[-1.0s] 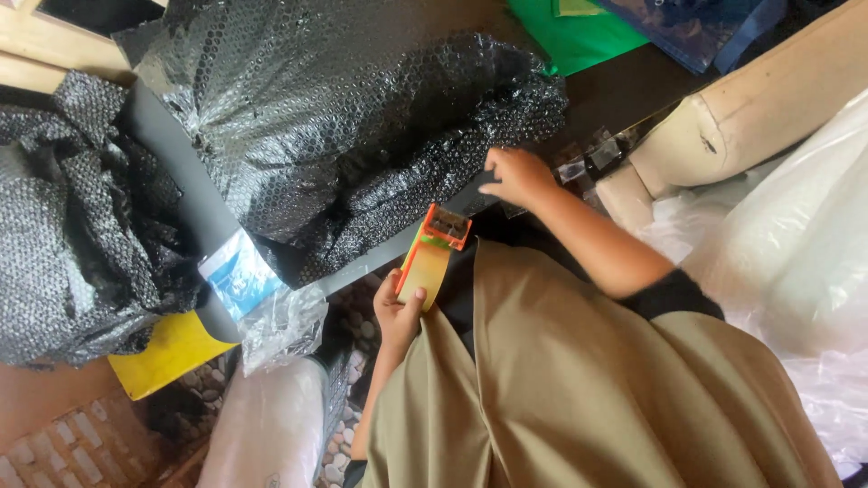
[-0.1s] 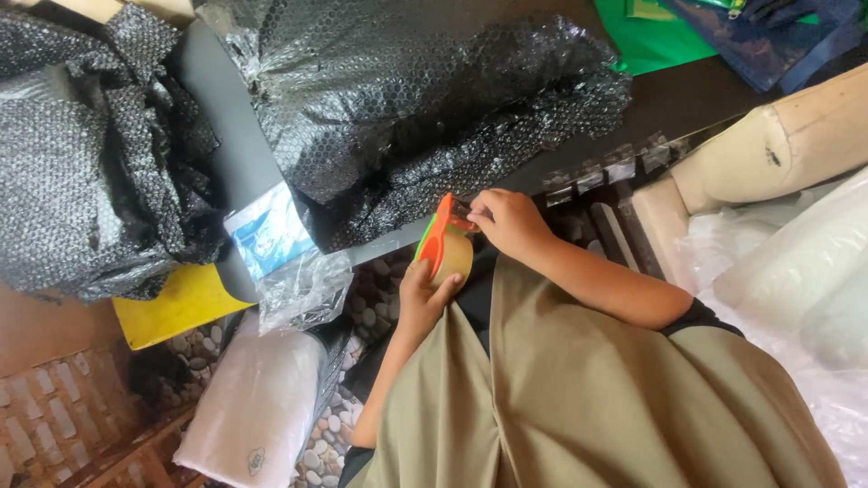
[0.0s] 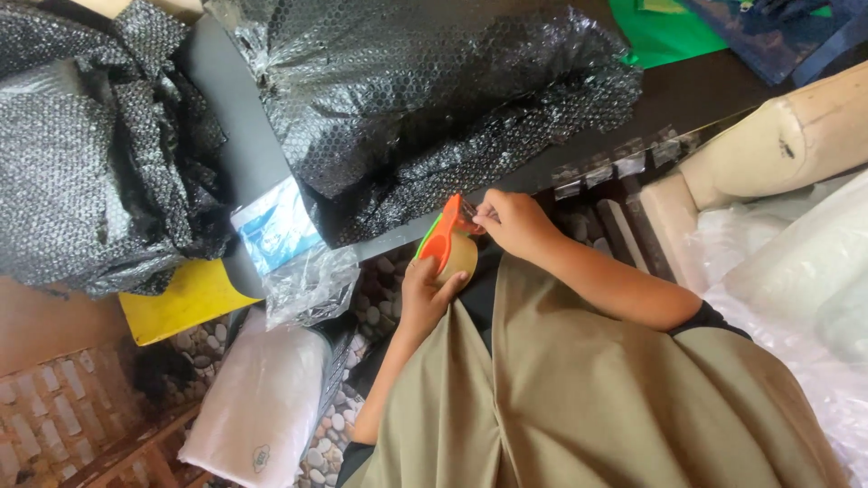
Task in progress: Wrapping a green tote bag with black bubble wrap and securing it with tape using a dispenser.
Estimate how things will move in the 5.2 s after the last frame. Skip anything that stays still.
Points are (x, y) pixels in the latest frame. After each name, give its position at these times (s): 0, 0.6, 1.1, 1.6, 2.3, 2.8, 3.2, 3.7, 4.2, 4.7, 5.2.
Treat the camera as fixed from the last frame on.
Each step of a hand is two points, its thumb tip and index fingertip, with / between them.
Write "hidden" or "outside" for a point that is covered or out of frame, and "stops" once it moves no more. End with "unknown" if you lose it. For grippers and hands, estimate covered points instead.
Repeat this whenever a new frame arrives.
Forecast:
orange tape dispenser with tape roll: (446, 243) (431, 271) (431, 285) (455, 256) (487, 236) (497, 225) (464, 234) (430, 231) (427, 228) (441, 228) (453, 217)
strip of clear tape: hidden (424, 324) (477, 281) (509, 228) (561, 209) (582, 168) (548, 191) (539, 188) (520, 183) (520, 183) hidden
left hand: (465, 275)/(440, 280) (437, 307)/(418, 298) (407, 311)/(405, 307) (436, 282)/(419, 290) (486, 267)/(470, 271) (499, 255)/(482, 248) (462, 263)/(447, 271) (429, 267)/(415, 270) (428, 257)/(409, 263) (434, 255)/(418, 255) (449, 252)/(429, 244)
right hand: (477, 221)/(487, 218) (460, 263)/(473, 266) (501, 226)/(517, 234) (507, 195)/(523, 201) (521, 200)/(538, 208) (549, 177)/(566, 170) (520, 196)/(535, 183) (479, 171)/(480, 152) (456, 205)/(464, 206) (471, 212)/(484, 211) (539, 167)/(552, 168)

